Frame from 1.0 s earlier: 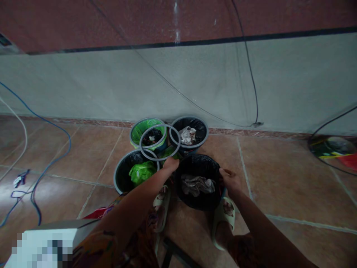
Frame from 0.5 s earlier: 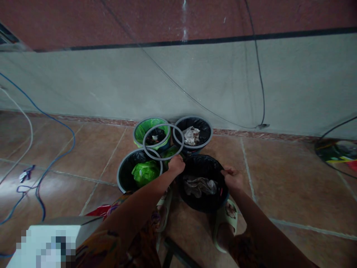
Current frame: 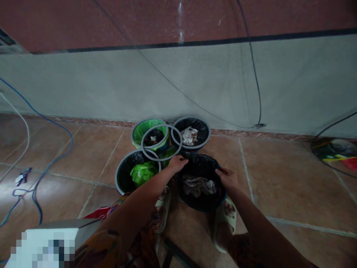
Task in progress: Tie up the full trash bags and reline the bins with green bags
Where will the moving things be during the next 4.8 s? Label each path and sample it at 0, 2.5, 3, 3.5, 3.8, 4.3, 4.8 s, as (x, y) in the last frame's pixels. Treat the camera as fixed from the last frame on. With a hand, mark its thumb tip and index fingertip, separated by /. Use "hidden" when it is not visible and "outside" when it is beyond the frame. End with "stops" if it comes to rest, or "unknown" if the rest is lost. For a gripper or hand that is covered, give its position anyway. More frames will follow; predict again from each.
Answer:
right hand: (216, 170)/(217, 169) (232, 182)/(231, 190) (230, 180)/(229, 182) (221, 182)/(226, 179) (223, 185)/(226, 182) (228, 187)/(225, 190) (235, 191)/(235, 185)

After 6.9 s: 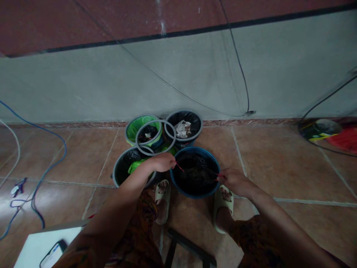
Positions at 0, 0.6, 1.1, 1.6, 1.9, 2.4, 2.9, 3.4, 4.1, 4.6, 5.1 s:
black trash bag with red drawstring: (195, 174) (194, 176) (193, 177) (194, 183) (194, 182) (195, 179) (195, 181) (194, 184) (196, 176) (195, 178) (195, 182)
left hand: (175, 165)/(171, 171) (194, 153)/(194, 163) (194, 164)/(194, 166) (202, 176)/(205, 177) (200, 170)/(201, 177) (198, 161)/(203, 161) (199, 167)/(204, 169) (203, 171)/(204, 170) (185, 165)/(182, 165) (197, 162)/(198, 168) (200, 171)/(200, 174)
right hand: (219, 179)/(221, 186) (206, 162)/(206, 169) (205, 159)/(204, 165) (195, 164)/(194, 164) (202, 170)/(198, 166) (203, 168)/(202, 174) (206, 171)/(198, 164) (200, 171)/(198, 170) (213, 170)/(210, 173) (206, 169)/(204, 172) (205, 159)/(201, 161)

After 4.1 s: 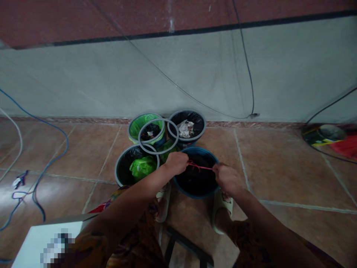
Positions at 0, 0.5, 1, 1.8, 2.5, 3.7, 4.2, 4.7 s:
black trash bag with red drawstring: (198, 176) (198, 179) (197, 182) (196, 179) (198, 180) (197, 174) (196, 175) (250, 151)
left hand: (188, 165)/(185, 165) (201, 163)/(200, 169) (203, 171)/(202, 175) (201, 168)/(200, 168) (199, 167)/(203, 168) (195, 176)/(196, 175) (209, 166)/(211, 163) (220, 171)/(218, 148)
right hand: (216, 172)/(213, 174) (209, 170)/(206, 173) (208, 160)/(204, 162) (207, 174)/(204, 178) (204, 168)/(197, 168) (200, 185)/(202, 165) (208, 167)/(201, 162) (269, 115)/(263, 113)

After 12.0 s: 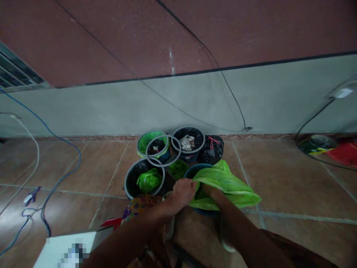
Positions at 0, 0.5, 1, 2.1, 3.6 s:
green trash bag: (223, 186) (210, 185) (207, 186) (210, 189) (207, 187)
left hand: (195, 181)/(192, 188) (188, 181)/(188, 184) (182, 180)/(183, 180) (202, 178)/(202, 180) unknown

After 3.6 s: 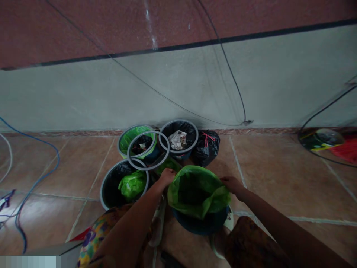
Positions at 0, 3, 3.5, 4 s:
green trash bag: (198, 191) hidden (198, 199) (195, 200)

